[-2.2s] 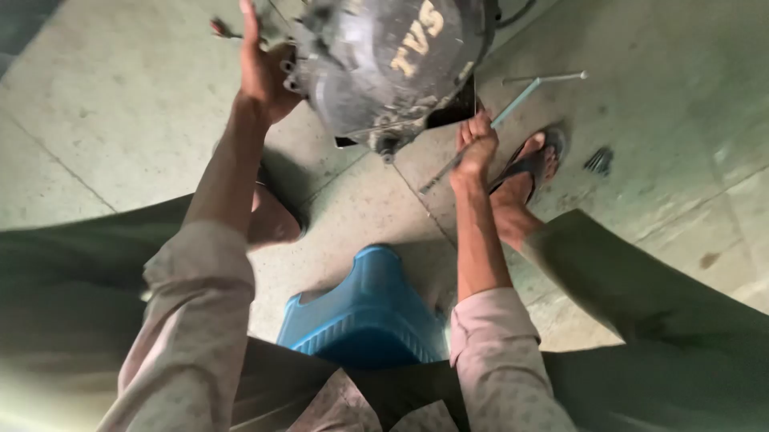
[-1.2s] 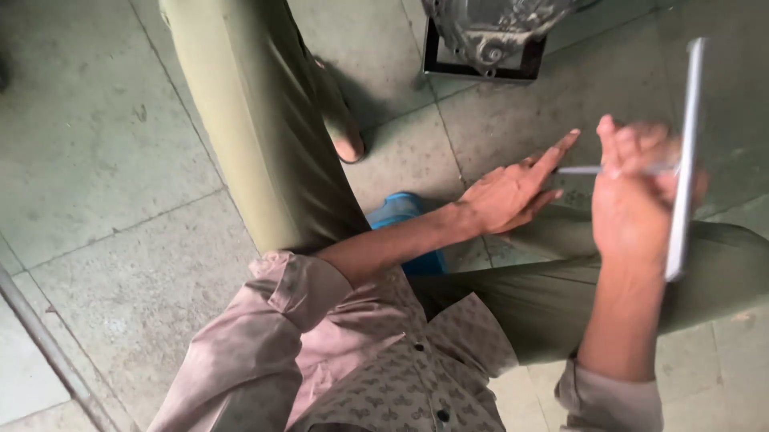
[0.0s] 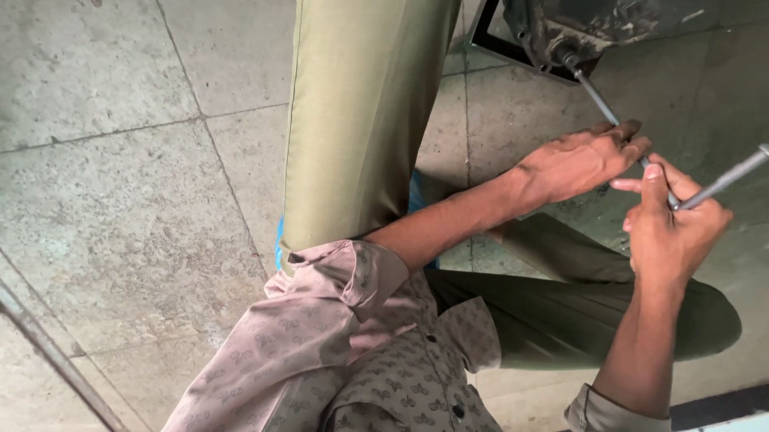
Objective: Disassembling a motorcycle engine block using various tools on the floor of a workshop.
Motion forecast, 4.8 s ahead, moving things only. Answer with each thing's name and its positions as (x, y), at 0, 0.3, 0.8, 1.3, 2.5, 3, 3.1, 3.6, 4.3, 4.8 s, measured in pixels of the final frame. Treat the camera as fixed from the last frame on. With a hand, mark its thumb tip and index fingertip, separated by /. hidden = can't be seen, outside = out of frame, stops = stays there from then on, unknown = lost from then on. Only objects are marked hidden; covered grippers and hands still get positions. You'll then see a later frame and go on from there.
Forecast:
metal T-handle socket wrench: (643, 162) (640, 163) (640, 151) (642, 175) (631, 135) (670, 143) (671, 139) (677, 127) (675, 127) (690, 140)
left hand: (613, 163)/(637, 139) (611, 165)/(638, 140) (581, 159)/(646, 120) (695, 203)/(726, 149) (753, 179)/(673, 196) (652, 265)/(677, 281) (650, 243)/(684, 254) (638, 119)/(671, 98) (623, 117)/(661, 99) (631, 120)/(661, 110)
right hand: (650, 166)/(647, 156) (650, 165)/(644, 156) (659, 148)/(630, 151) (637, 205)/(635, 208) (625, 196)/(631, 175) (700, 191)/(673, 133) (709, 189)/(685, 133) outside (745, 78)/(737, 68) (614, 58)/(603, 48)

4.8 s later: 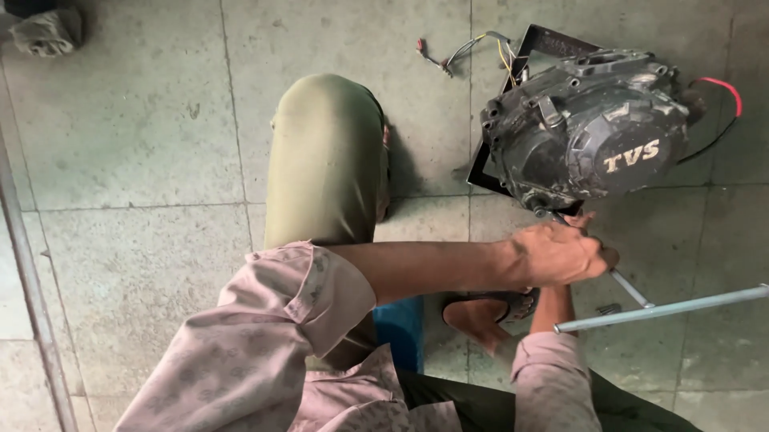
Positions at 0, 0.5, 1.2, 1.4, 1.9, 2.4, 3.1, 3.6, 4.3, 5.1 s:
metal T-handle socket wrench: (621, 280) (623, 282) (674, 277) (665, 271) (631, 283) (613, 271) (609, 263) (590, 257) (577, 265) (583, 287)
left hand: (571, 260)/(595, 254) (575, 265)/(575, 261) (629, 269)/(631, 264) (627, 267)/(633, 264) (590, 265)/(594, 263) (561, 254)/(569, 248) (553, 243)/(568, 228) (554, 266)/(573, 241) (576, 253)/(584, 241) (580, 278)/(590, 264)
right hand: (589, 213)/(581, 205) (604, 240)/(615, 237) (706, 326)/(693, 320) outside/(767, 347) (670, 343)/(660, 345) (658, 335)/(650, 316) (698, 303)/(702, 282) (621, 304)/(625, 309) (703, 345)/(697, 366) (679, 286)/(685, 284)

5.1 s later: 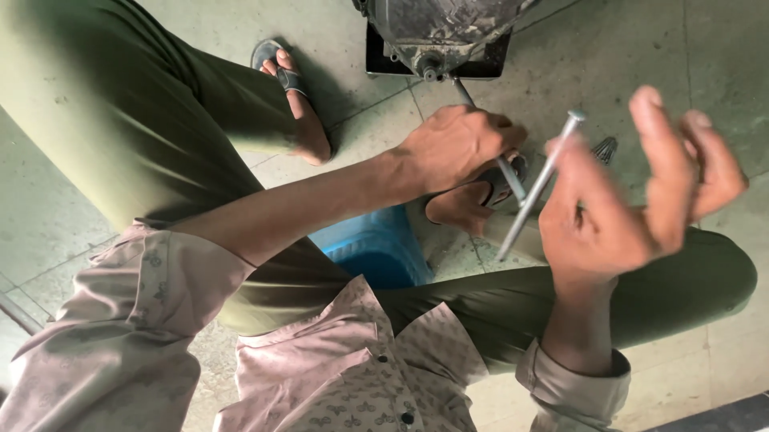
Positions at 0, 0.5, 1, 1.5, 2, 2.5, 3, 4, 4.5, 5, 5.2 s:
metal T-handle socket wrench: (505, 168) (506, 166) (491, 137) (474, 144) (508, 118) (502, 156) (516, 135) (492, 167) (508, 149) (506, 156) (495, 154)
left hand: (499, 158)/(509, 140) (490, 188)/(503, 135) (459, 125)/(488, 102) (501, 122)/(494, 96) (482, 123)/(515, 107) (506, 143)/(512, 121) (509, 173)/(535, 166) (510, 184)/(511, 165) (492, 198)/(539, 185) (512, 190)/(534, 164) (503, 206)/(519, 184)
right hand: (563, 142)/(565, 137) (530, 183)/(528, 189) (484, 305)/(518, 287) (498, 187)/(531, 171) (505, 142)/(541, 132) (491, 118)/(501, 93) (492, 108)/(505, 94) (482, 144)/(485, 116) (458, 117)/(485, 105) (531, 185)/(486, 131) (475, 138)/(474, 117)

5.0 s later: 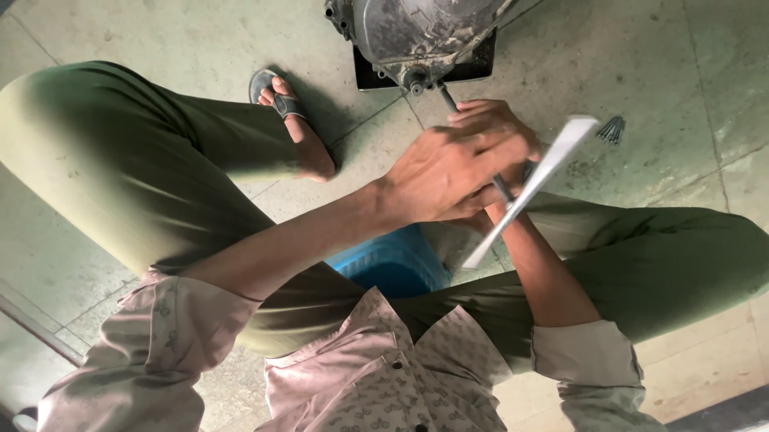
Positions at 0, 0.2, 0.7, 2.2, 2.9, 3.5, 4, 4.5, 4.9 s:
metal T-handle socket wrench: (487, 158) (478, 157) (482, 143) (486, 147) (430, 116) (407, 97) (426, 119) (430, 121) (428, 137)
left hand: (499, 190)/(516, 162) (494, 207)/(507, 183) (489, 186)/(505, 165) (479, 210)/(516, 181) (474, 115)/(473, 109) (463, 88)/(410, 119) (484, 109)/(443, 118) (484, 116)/(435, 134) (485, 127)/(431, 151)
right hand: (512, 186)/(465, 136) (452, 145)/(453, 123) (452, 136)/(468, 123) (462, 140)/(464, 112) (456, 112)/(469, 99) (451, 75)/(457, 101) (470, 66)/(472, 71) (462, 66)/(469, 75) (487, 88)/(520, 84)

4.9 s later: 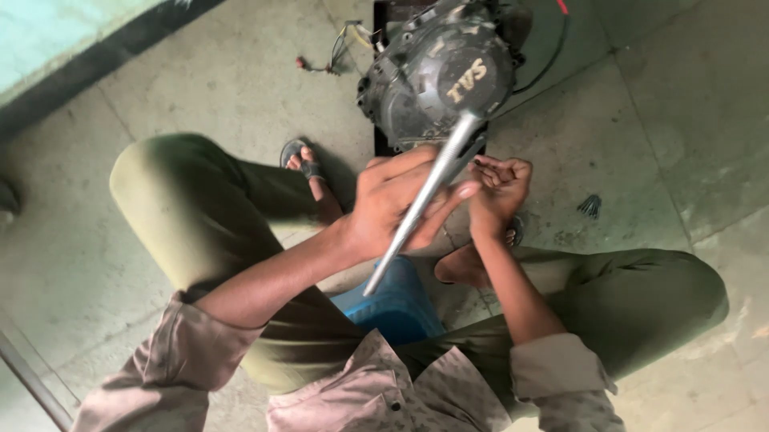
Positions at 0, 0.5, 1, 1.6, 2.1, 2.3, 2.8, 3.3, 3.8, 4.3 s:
metal T-handle socket wrench: (428, 194) (480, 248) (494, 246) (508, 246) (521, 234) (531, 228) (524, 230) (543, 229) (579, 265) (520, 241)
small steel bolt: (478, 161) (564, 213) (609, 241) (590, 242) (591, 237) (591, 238) (586, 234) hidden hidden hidden
left hand: (466, 187)/(430, 204) (477, 265)/(452, 278) (494, 271)/(467, 275) (517, 279)/(498, 272) (535, 276)/(505, 272) (543, 274)/(521, 262) (538, 276)/(520, 268) (546, 284)/(555, 270) (628, 283)/(610, 256) (544, 325)/(567, 297)
right hand: (472, 168)/(498, 165) (561, 216)/(567, 211) (631, 265)/(623, 254) (597, 246)/(596, 242) (587, 243)/(592, 239) (588, 242)/(593, 238) (601, 240)/(594, 236) (603, 229)/(607, 235) (519, 296)/(523, 254) (543, 217)/(501, 241)

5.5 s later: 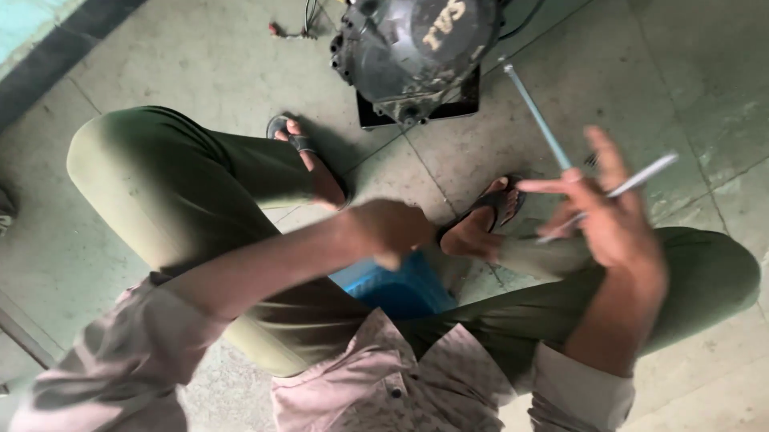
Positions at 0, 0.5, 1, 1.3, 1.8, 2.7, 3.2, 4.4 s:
metal T-handle socket wrench: (554, 144) (566, 152) (561, 158) (556, 161) (565, 161) (549, 144) (580, 119) (653, 150)
left hand: (394, 256)/(406, 249) (398, 241)/(406, 236) (389, 235)/(397, 229) (388, 235)/(396, 228) (389, 236)/(396, 228) (409, 229)/(413, 221) (529, 188)/(556, 106) (603, 141)/(608, 141)
right hand: (577, 167)/(585, 135) (597, 164)/(580, 157) (595, 172)/(575, 168) (595, 169)/(571, 168) (602, 177)/(583, 171) (550, 156)/(545, 139) (604, 146)/(629, 153) (738, 206)/(742, 160)

